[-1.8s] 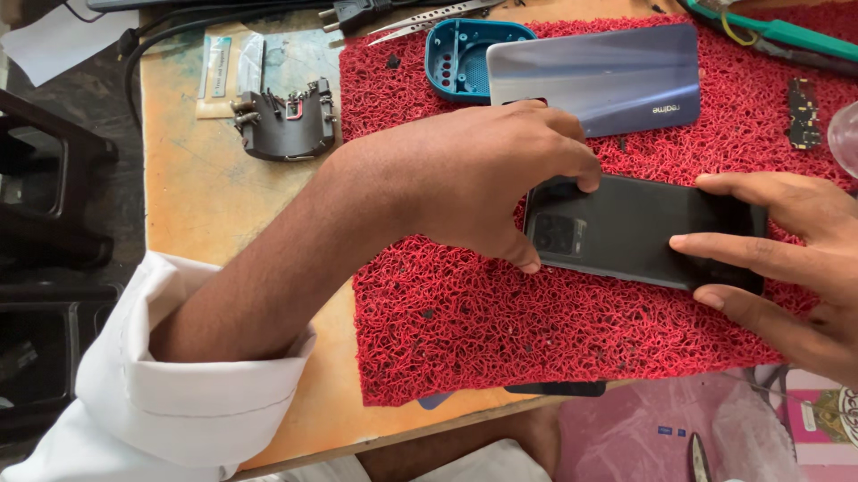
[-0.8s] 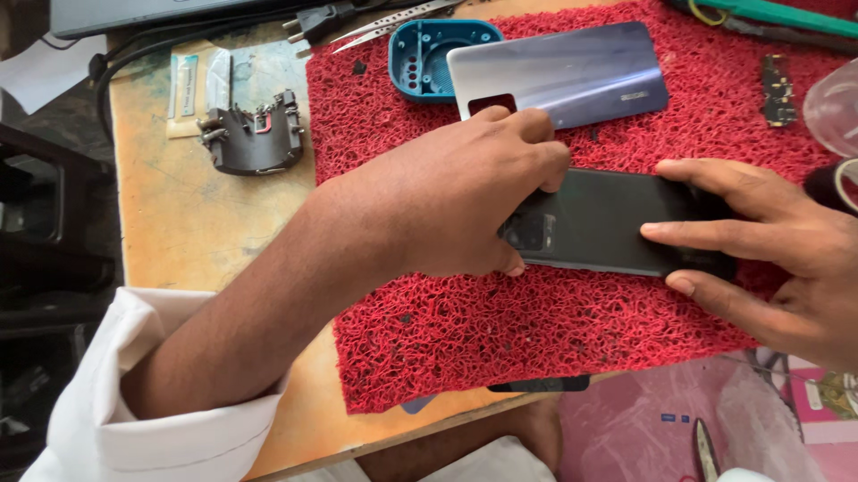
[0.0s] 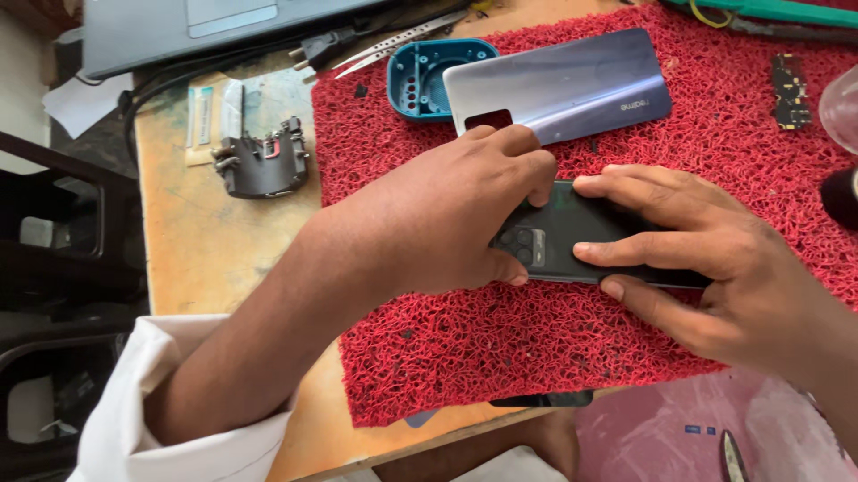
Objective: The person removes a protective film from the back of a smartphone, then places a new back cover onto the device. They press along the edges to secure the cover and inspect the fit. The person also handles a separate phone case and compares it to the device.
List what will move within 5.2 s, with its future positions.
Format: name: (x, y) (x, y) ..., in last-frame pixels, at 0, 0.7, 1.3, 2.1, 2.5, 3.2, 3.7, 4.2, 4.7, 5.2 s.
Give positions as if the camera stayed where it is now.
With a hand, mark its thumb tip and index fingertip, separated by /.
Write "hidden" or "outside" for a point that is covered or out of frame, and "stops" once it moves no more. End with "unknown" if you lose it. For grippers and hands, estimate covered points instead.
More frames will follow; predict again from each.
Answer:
black realme back cover: (603, 234) (614, 221) (662, 185) (656, 179) (653, 179) (661, 184) (670, 180) (663, 186) (646, 187) (651, 202)
black smartphone body: (603, 238) (614, 230) (661, 194) (653, 193) (651, 191) (657, 197) (666, 195) (660, 201) (644, 201) (650, 208)
left hand: (513, 287)/(537, 202) (510, 270)/(491, 239) (551, 204)/(575, 179) (540, 206)/(565, 180) (539, 203)/(568, 172) (526, 205)/(558, 170) (524, 201)/(577, 170) (529, 209)/(577, 180) (538, 206)/(578, 182) (542, 210)/(584, 179)
right hand: (611, 298)/(579, 255) (631, 282)/(592, 231) (684, 214)/(669, 182) (698, 220)/(688, 185) (696, 218)/(691, 183) (772, 231)/(771, 198) (769, 233)/(753, 202) (770, 238)/(705, 199) (765, 235)/(687, 202) (783, 236)/(699, 205)

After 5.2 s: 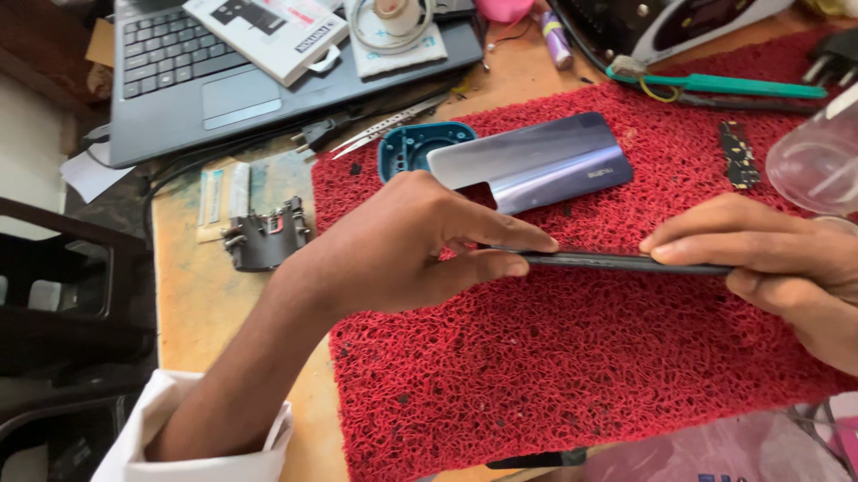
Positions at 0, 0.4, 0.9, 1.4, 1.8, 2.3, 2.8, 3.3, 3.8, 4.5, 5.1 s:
black realme back cover: (619, 258) (607, 269) (592, 292) (588, 303) (592, 299) (609, 310) (639, 349) (608, 311) (595, 299) (591, 300) (591, 308)
black smartphone body: (619, 264) (607, 274) (592, 299) (589, 307) (592, 303) (609, 310) (639, 344) (608, 307) (595, 299) (591, 300) (591, 311)
left hand: (517, 273)/(553, 244) (495, 297)/(537, 255) (476, 336)/(515, 292) (512, 338)/(525, 277) (491, 341)/(527, 267) (521, 303)/(547, 261) (537, 371)/(554, 339) (539, 292)/(544, 277) (535, 265)/(530, 258) (528, 254)/(524, 252) (532, 277)/(528, 253)
right hand: (749, 282)/(668, 256) (731, 288)/(678, 258) (708, 327)/(672, 300) (670, 378)/(636, 333) (666, 337)/(666, 237) (667, 341)/(684, 265) (688, 376)/(697, 336) (675, 312)/(676, 278) (689, 262)/(677, 243) (697, 253)/(684, 222) (640, 338)/(645, 296)

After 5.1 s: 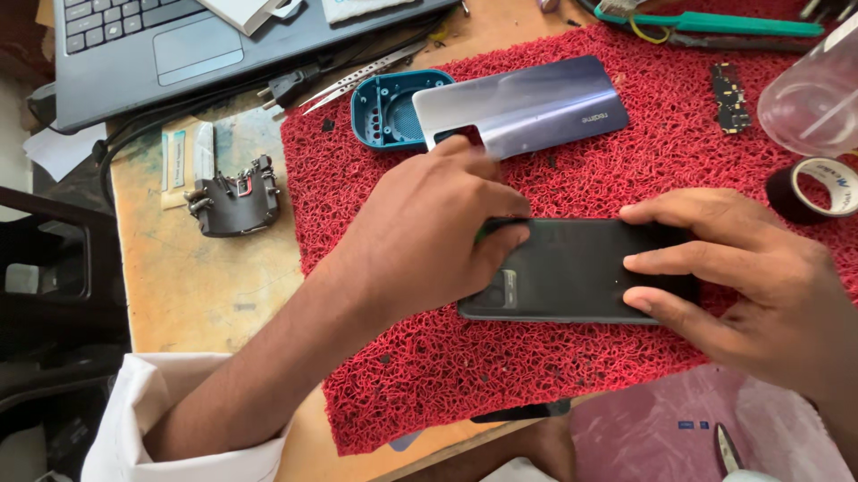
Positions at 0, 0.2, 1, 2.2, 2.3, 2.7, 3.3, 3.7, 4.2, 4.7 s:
black smartphone body: (579, 273) (578, 276) (578, 281) (578, 271) (581, 270) (600, 263) (596, 266) (582, 267) (574, 261) (560, 274)
left hand: (518, 240)/(513, 216) (500, 284)/(517, 228) (461, 318)/(525, 226) (487, 308)/(550, 279) (488, 312)/(546, 281) (480, 314)/(541, 275) (495, 331)/(533, 254) (579, 348)/(572, 281) (615, 356)/(609, 292) (614, 363)/(583, 322)
right hand: (630, 300)/(635, 256) (630, 315)/(638, 263) (629, 322)/(615, 263) (645, 321)/(649, 195) (663, 324)/(658, 192) (675, 338)/(663, 205) (675, 337)/(657, 246) (669, 333)/(655, 247) (653, 330)/(654, 244) (691, 341)/(670, 251)

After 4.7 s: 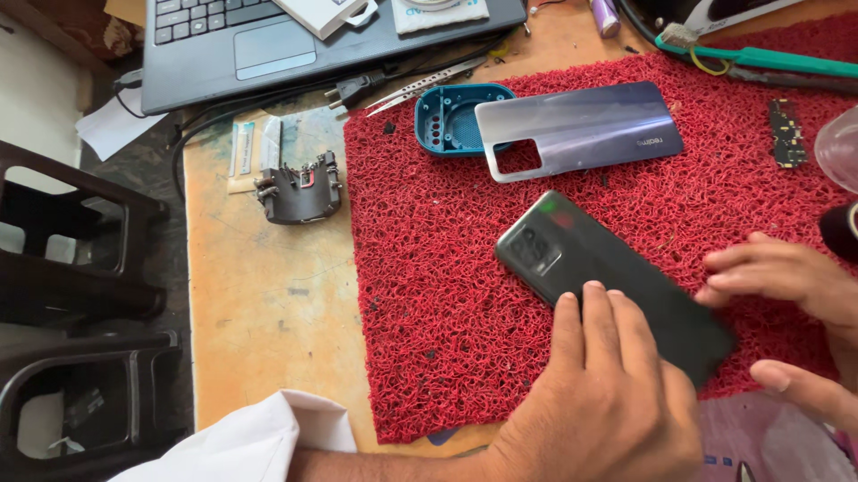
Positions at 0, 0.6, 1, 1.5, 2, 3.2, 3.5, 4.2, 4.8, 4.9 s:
black realme back cover: (614, 283) (569, 304) (548, 296) (561, 290) (562, 300) (593, 285) (576, 270) (592, 250) (641, 260) (654, 236)
black smartphone body: (614, 287) (598, 283) (577, 277) (598, 267) (596, 266) (511, 341) stops
left hand: (659, 381)/(627, 338) (526, 396)/(558, 262) (544, 340)/(578, 304) (575, 324)/(596, 289) (512, 307)/(584, 262) (495, 167)/(530, 129) (514, 170)/(533, 128) (517, 161)/(528, 96) (544, 166)/(560, 107) (554, 166)/(569, 118)
right hand: (736, 367)/(718, 274) (686, 443)/(652, 413) (689, 349)/(687, 328) (682, 342)/(676, 321) unknown

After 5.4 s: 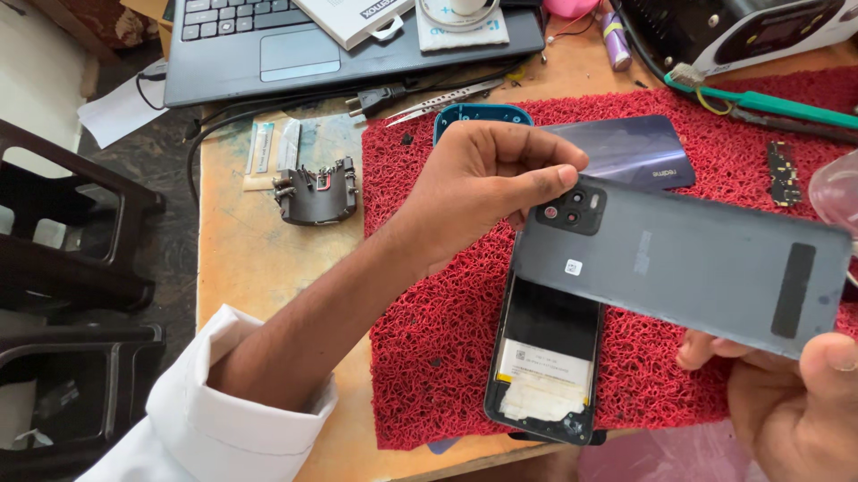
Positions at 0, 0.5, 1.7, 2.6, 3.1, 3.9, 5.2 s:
black realme back cover: (677, 261) (709, 252) (734, 192) (751, 208) (749, 213) (745, 216) (684, 298)
black smartphone body: (550, 328) (550, 328) (550, 328) (564, 337) (566, 333) (579, 356) (579, 356)
left hand: (568, 177)/(578, 165) (583, 185)/(586, 174) (582, 327)/(547, 253) (626, 252)/(625, 228) (631, 270)/(591, 274) (622, 248)/(605, 204) (641, 299)/(669, 236)
right hand: (828, 346)/(720, 346) (771, 315)/(746, 297) (762, 306)/(805, 234) outside/(807, 260) outside/(773, 288) (857, 296)/(772, 294) (689, 422)/(747, 348)

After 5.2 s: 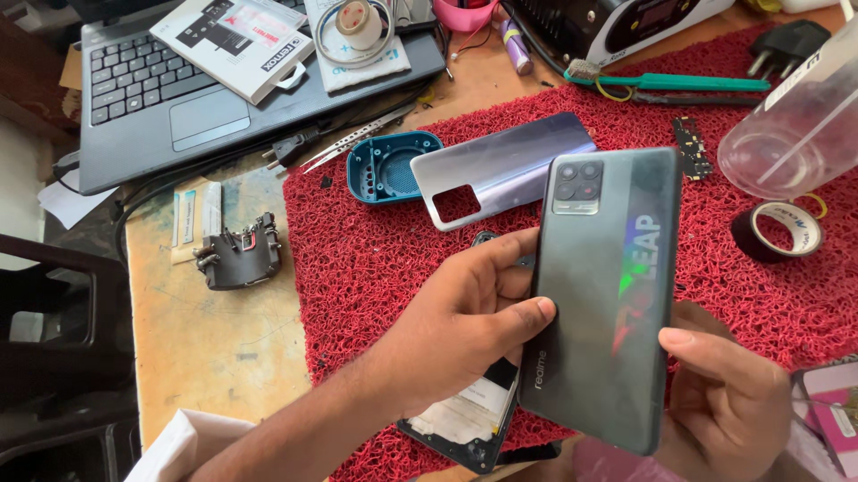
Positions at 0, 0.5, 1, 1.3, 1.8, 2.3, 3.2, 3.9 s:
black realme back cover: (602, 295) (605, 293) (601, 304) (597, 307) (601, 308) (595, 316) (604, 366) (501, 352)
left hand: (550, 307)/(575, 237) (542, 305)/(575, 237) (538, 308)/(579, 242) (536, 310)/(586, 244) (535, 312)/(584, 255) (519, 324)/(574, 282) (507, 359)/(572, 327) (444, 349)/(466, 317)
right hand: (634, 413)/(673, 331) (597, 417)/(656, 348) (598, 416)/(641, 360) (592, 420)/(633, 363) (585, 417)/(630, 363) (597, 425)/(619, 368) (606, 438)/(643, 361) (589, 356)/(610, 295)

